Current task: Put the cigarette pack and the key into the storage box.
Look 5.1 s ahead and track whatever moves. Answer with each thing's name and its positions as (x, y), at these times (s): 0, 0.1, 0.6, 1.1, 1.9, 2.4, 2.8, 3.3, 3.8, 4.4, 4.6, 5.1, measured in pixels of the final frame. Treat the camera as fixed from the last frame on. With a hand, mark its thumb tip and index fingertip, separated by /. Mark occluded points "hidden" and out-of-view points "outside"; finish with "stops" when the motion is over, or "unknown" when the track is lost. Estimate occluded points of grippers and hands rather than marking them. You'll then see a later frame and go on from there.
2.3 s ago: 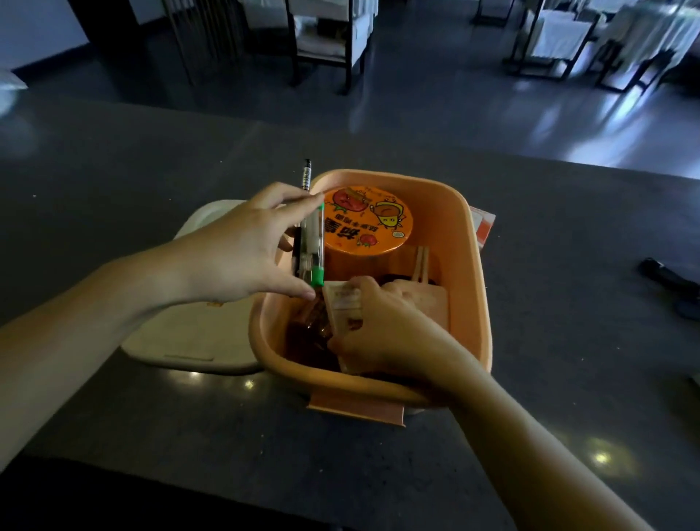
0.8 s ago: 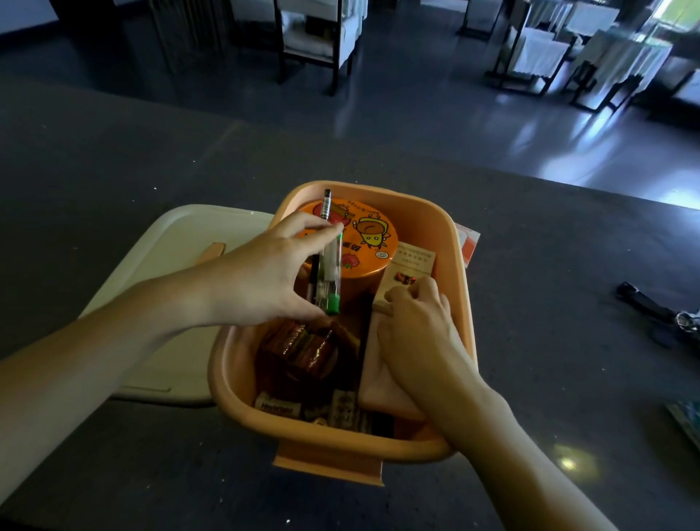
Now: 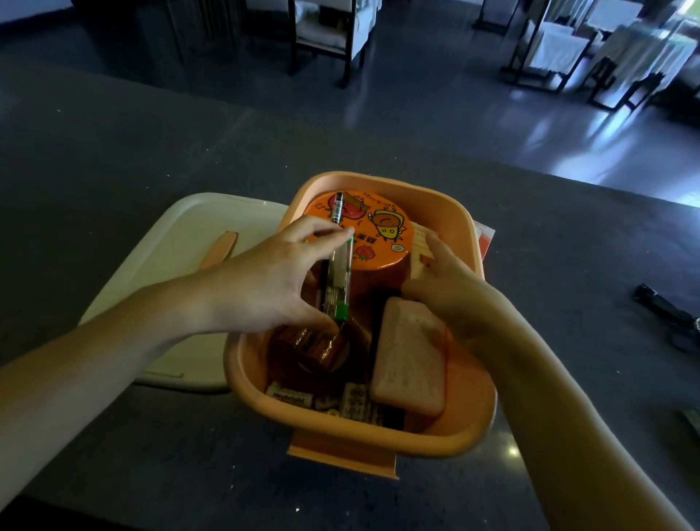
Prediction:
pen and green-tipped lighter bunch: (338, 268) (337, 272) (341, 286) (342, 311) (371, 368) (375, 391) hidden hidden hidden hidden hidden hidden
green striped Golden box: (693, 423) (693, 423) (693, 423) (693, 423) (693, 423) (693, 423) (693, 423) (699, 439) (659, 377) (652, 363) (656, 352) (657, 314)
bunch of keys with black strap: (676, 314) (676, 314) (676, 314) (676, 314) (676, 314) (676, 314) (676, 314) (676, 314) (678, 324) (666, 332) (681, 328) outside
left hand: (345, 329)/(365, 220) (345, 332)/(364, 223) (342, 342)/(362, 235) (344, 361)/(366, 250) (359, 403)/(394, 316) (542, 341)/(534, 254) outside outside outside outside/(684, 320) outside/(687, 309) outside/(678, 256)
right hand: (391, 286)/(421, 225) (381, 283)/(439, 212) (351, 309)/(379, 269) (397, 270)/(421, 239) (417, 264)/(415, 250) (570, 284)/(573, 271) outside outside outside (698, 329)/(697, 324) outside outside

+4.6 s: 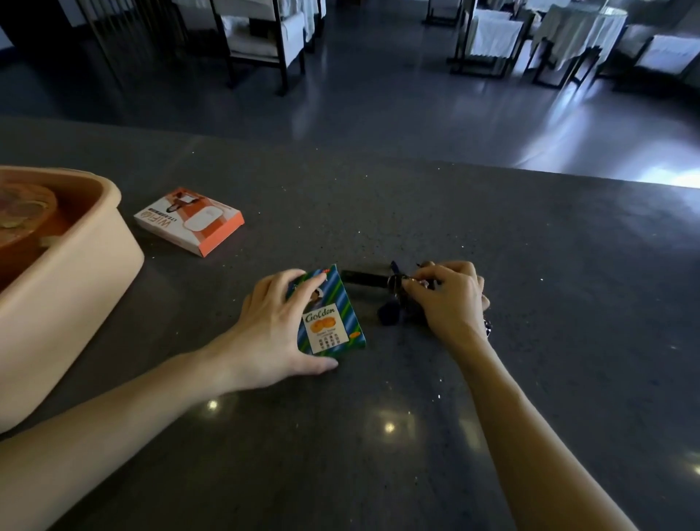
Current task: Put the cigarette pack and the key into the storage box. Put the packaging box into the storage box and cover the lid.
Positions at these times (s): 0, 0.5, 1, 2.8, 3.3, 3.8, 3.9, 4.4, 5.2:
green striped Golden box: (327, 314) (166, 271) outside outside stops
bunch of keys with black strap: (398, 288) (288, 243) (15, 220) outside hidden hidden hidden hidden hidden
small black stapler: (460, 318) (460, 318) (460, 318) (460, 318) (460, 318) (460, 318) (452, 318) (417, 298) (313, 246)
orange and white WiFi packaging box: (189, 221) (189, 221) (189, 221) (189, 221) (189, 221) (189, 221) (189, 221) (189, 221) (210, 235)
left hand: (339, 362)/(326, 266) (158, 350)/(157, 207) outside outside outside/(1, 219) (252, 314)/(265, 239) (268, 310)/(272, 240) (243, 263)/(217, 207) (204, 281)/(231, 205)
right hand: (405, 278)/(409, 276) (284, 224)/(290, 227) outside outside (63, 284)/(99, 247) (399, 342)/(422, 308) (427, 340)/(450, 300) (397, 303)/(412, 281) (289, 248)/(302, 224)

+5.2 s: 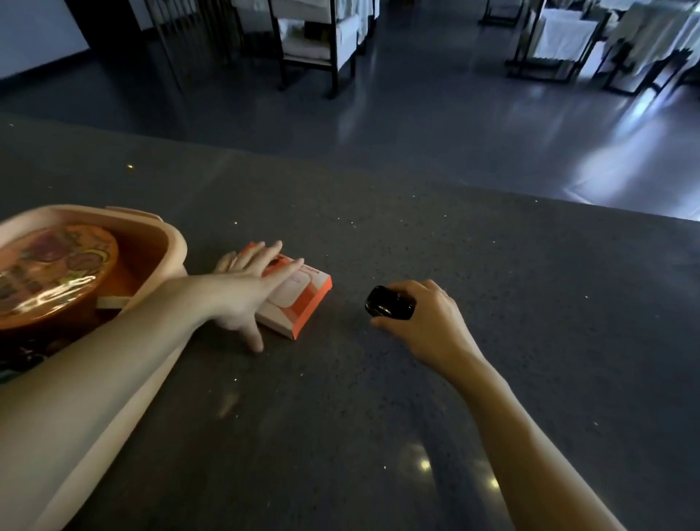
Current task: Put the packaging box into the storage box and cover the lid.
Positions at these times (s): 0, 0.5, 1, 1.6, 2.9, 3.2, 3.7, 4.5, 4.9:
orange plastic storage box: (77, 317) (77, 317) (77, 317) (77, 317) (77, 317) (77, 317) (77, 317) (50, 374) (18, 387)
small black stapler: (390, 303) (405, 305) (331, 276) outside outside outside outside outside outside
orange and white WiFi packaging box: (279, 290) (308, 324) (112, 198) outside outside outside outside stops
left hand: (268, 344)/(303, 252) (315, 361)/(319, 270) (127, 235)/(114, 158) outside outside outside outside outside outside
right hand: (372, 316)/(385, 283) (381, 315)/(402, 282) (297, 288)/(320, 243) outside outside/(19, 312) outside outside outside/(92, 306) outside/(43, 280)

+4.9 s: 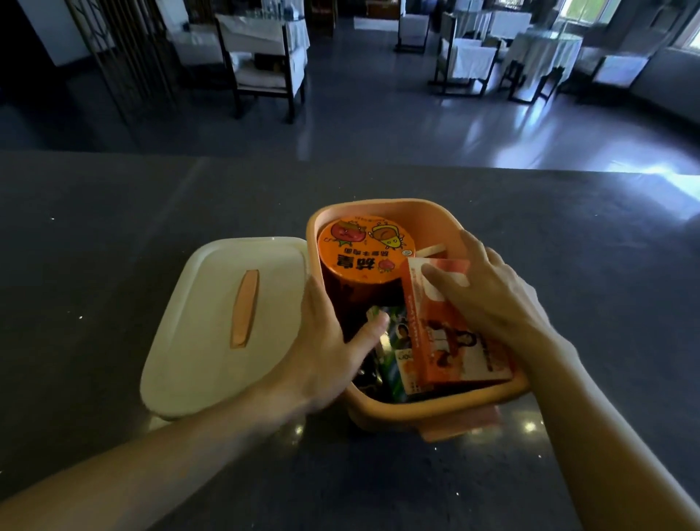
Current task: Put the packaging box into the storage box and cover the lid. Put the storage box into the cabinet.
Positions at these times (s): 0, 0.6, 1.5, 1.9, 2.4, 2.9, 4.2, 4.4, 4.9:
orange plastic storage box: (413, 310) (433, 318) (427, 290) (443, 298) (447, 314) stops
cream lid with orange handle: (238, 312) (238, 312) (238, 312) (238, 312) (238, 312) (197, 317) (140, 243) (246, 200) (445, 273)
left hand: (393, 314)/(337, 250) (360, 227)/(329, 187) (377, 255)/(312, 230) (376, 288)/(311, 249) (285, 283)/(245, 245) (173, 350)/(156, 348) outside/(9, 248) (50, 143)/(116, 204) (330, 244)/(326, 301)
right hand: (426, 267)/(456, 223) (352, 380)/(427, 293) (482, 279)/(523, 238) (515, 267)/(536, 229) (362, 242)/(385, 192) (180, 359)/(214, 311) (184, 219)/(246, 168) (308, 171)/(372, 124) (516, 266)/(547, 219)

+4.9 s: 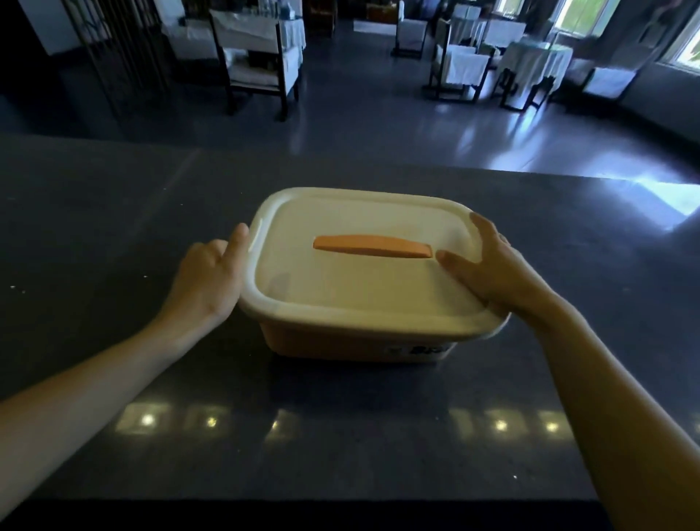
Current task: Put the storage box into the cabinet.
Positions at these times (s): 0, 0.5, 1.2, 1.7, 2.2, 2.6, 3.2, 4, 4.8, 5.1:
left hand: (246, 220)/(246, 275) (274, 210)/(251, 235) (308, 217)/(295, 197) (285, 218)/(288, 200) (277, 204)/(277, 199) (264, 214)/(238, 201) (269, 220)/(223, 184) (314, 246)/(282, 196) (314, 247)/(271, 208) (321, 242)/(274, 196)
right hand: (435, 251)/(470, 208) (428, 245)/(462, 231) (420, 233)/(441, 212) (421, 232)/(439, 212) (462, 234)/(457, 216) (462, 231)/(458, 217) (454, 233)/(478, 245) (422, 242)/(464, 219) (426, 243)/(471, 225) (436, 245)/(479, 237)

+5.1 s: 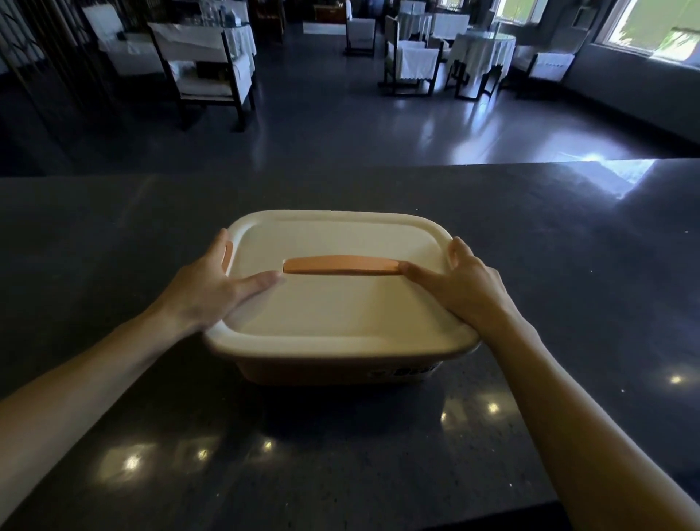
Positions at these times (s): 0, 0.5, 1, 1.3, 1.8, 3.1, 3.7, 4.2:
orange plastic storage box: (341, 326) (439, 328) outside outside outside outside outside hidden
cream lid with orange handle: (342, 278) (456, 276) outside outside outside outside hidden hidden
left hand: (281, 273)/(228, 225) (394, 255)/(345, 191) outside/(664, 211) outside outside outside unknown
right hand: (403, 260)/(445, 243) (542, 276)/(595, 272) outside outside unknown

